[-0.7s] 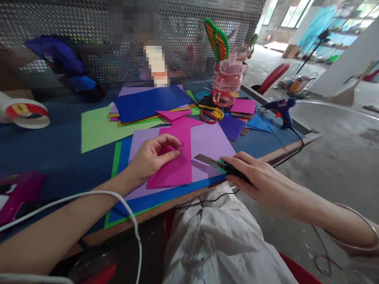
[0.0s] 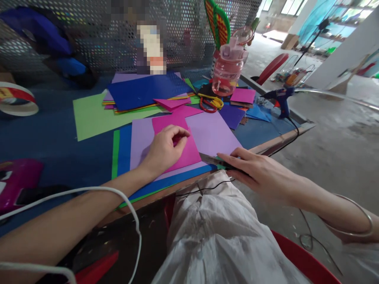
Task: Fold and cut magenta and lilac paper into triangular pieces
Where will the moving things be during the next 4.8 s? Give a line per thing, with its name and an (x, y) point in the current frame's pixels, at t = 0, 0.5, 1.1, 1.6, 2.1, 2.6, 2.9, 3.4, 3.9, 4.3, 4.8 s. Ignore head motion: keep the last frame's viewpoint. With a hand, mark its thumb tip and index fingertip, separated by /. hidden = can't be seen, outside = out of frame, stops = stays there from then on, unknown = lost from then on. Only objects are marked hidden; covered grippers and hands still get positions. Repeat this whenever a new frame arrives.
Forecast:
magenta paper sheet: (176, 143) (175, 143) (175, 143) (175, 143) (175, 143) (175, 143) (175, 143) (175, 143) (175, 143) (175, 143) (167, 143)
black and green utility knife: (226, 164) (223, 166) (224, 167) (225, 169) (223, 173) (221, 174) (219, 175) (215, 175) (211, 175) (209, 175) (212, 167)
left hand: (186, 139)/(189, 138) (190, 157)/(204, 150) (191, 157)/(205, 150) (192, 159)/(206, 150) (192, 157)/(205, 149) (192, 157)/(205, 149) (193, 158)/(205, 149) (193, 158)/(206, 149) (193, 158)/(207, 149) (192, 158)/(206, 148) (190, 150)/(197, 137)
right hand: (228, 171)/(216, 158) (228, 174)/(216, 158) (228, 174)/(212, 159) (226, 176)/(212, 160) (226, 179)/(212, 162) (225, 182)/(210, 165) (222, 183)/(208, 166) (219, 184)/(205, 166) (215, 185)/(201, 167) (214, 186)/(200, 168) (217, 176)/(202, 161)

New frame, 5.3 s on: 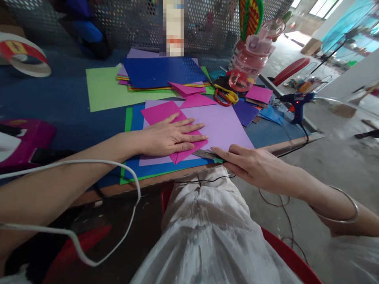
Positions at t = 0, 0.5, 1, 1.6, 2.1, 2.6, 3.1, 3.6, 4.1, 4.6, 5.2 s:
black and green utility knife: (219, 158) (217, 161) (218, 165) (215, 166) (212, 168) (210, 169) (209, 171) (208, 171) (208, 171) (207, 171) (205, 173)
right hand: (227, 164)/(211, 149) (226, 168)/(207, 153) (227, 173)/(207, 156) (224, 176)/(208, 157) (222, 179)/(205, 159) (221, 180)/(203, 160) (222, 181)/(204, 162) (221, 185)/(203, 163) (215, 180)/(197, 158) (216, 181)/(197, 160) (216, 183)/(197, 162)

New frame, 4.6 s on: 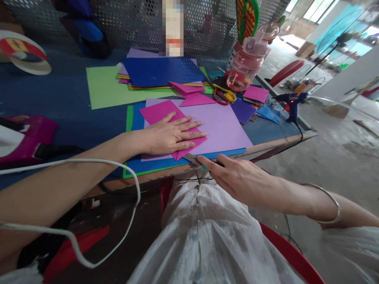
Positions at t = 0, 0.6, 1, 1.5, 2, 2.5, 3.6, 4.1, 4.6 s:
black and green utility knife: (207, 166) (205, 168) (204, 170) (203, 169) (203, 170) (215, 168) (249, 116) stops
small creased magenta paper square: hidden hidden hidden hidden hidden hidden (178, 133) (173, 99) (179, 92)
left hand: (195, 144)/(205, 135) (194, 144)/(205, 136) (195, 144)/(205, 135) (196, 144)/(206, 135) (195, 144)/(205, 136) (194, 144)/(204, 137) (177, 105)/(176, 102) (182, 97)/(178, 103) (181, 102)/(170, 91)
right hand: (216, 176)/(197, 156) (216, 178)/(197, 158) (215, 179)/(197, 159) (215, 180)/(196, 160) (215, 179)/(195, 160) (227, 173)/(205, 154) (181, 127)/(188, 127) (190, 91)/(186, 92) (190, 97)/(197, 108)

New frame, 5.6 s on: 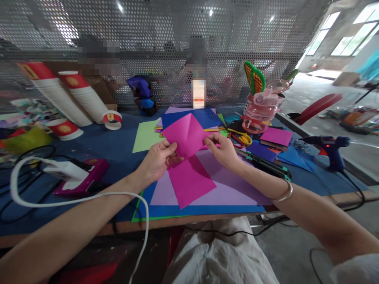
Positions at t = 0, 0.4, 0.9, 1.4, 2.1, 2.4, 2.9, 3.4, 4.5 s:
magenta paper sheet: (191, 180) (191, 180) (191, 180) (191, 180) (191, 178) (192, 176) (193, 175) (190, 176) (175, 147)
small creased magenta paper square: (186, 136) (187, 134) (188, 133) (203, 123) (204, 134) stops
left hand: (183, 144)/(177, 147) (192, 150)/(188, 153) (187, 149)/(181, 156) (181, 139)/(178, 153) (187, 161)/(179, 149) (186, 162)/(177, 153) (186, 159)/(180, 148) (176, 190)/(188, 149) (166, 128)/(168, 129)
right hand: (204, 138)/(208, 146) (204, 137)/(208, 144) (202, 138)/(208, 147) (205, 135)/(207, 144) (200, 153)/(199, 159) (201, 154)/(198, 159) (192, 159)/(193, 155) (200, 145)/(198, 148) (203, 149)/(197, 151)

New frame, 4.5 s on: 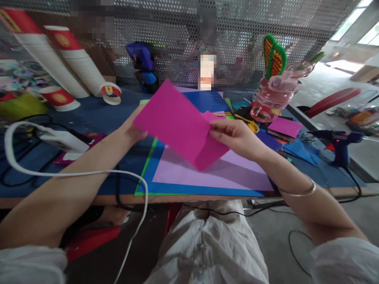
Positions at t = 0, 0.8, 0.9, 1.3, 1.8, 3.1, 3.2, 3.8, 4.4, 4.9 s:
magenta paper sheet: (179, 126) (236, 135) (251, 138) (244, 159) (230, 142) (179, 110) (178, 108) (177, 107) (183, 105) (183, 100)
left hand: (169, 107)/(171, 109) (169, 93)/(181, 118) (175, 98)/(184, 122) (176, 95)/(184, 122) (169, 93)/(183, 120) (171, 109)/(166, 103) (170, 108)/(165, 102) (168, 107)/(164, 100) (137, 78)/(161, 97) (176, 113)/(176, 112)
right hand: (209, 132)/(202, 133) (254, 123)/(239, 121) (269, 129)/(254, 124) (264, 155)/(247, 147) (251, 147)/(237, 134) (225, 110)/(220, 105) (223, 114)/(219, 106) (215, 115)/(212, 118) (212, 121)/(215, 126) (211, 121)/(213, 127)

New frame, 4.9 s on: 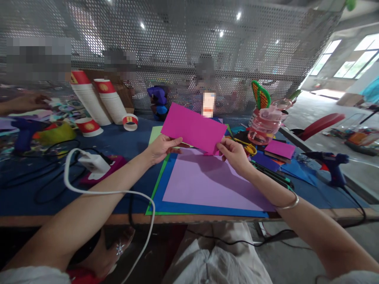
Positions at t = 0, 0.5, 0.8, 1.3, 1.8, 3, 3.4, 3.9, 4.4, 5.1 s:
magenta paper sheet: (193, 129) (193, 132) (190, 140) (195, 152) (195, 148) (190, 135) (189, 138) (192, 142) stops
left hand: (187, 138)/(186, 137) (187, 138)/(185, 141) (188, 139)/(185, 143) (192, 147)/(186, 145) (190, 144)/(185, 144) (187, 148)/(187, 139) (190, 146)/(190, 137) (196, 154)/(199, 143) (202, 155)/(199, 141) (201, 154)/(198, 141)
right hand: (215, 144)/(217, 149) (206, 162)/(206, 165) (209, 160)/(205, 157) (218, 149)/(215, 132) (218, 151)/(215, 134) (210, 152)/(209, 150) (208, 153)/(209, 153) (211, 148)/(218, 155) (209, 150)/(217, 150) (208, 149)/(215, 160)

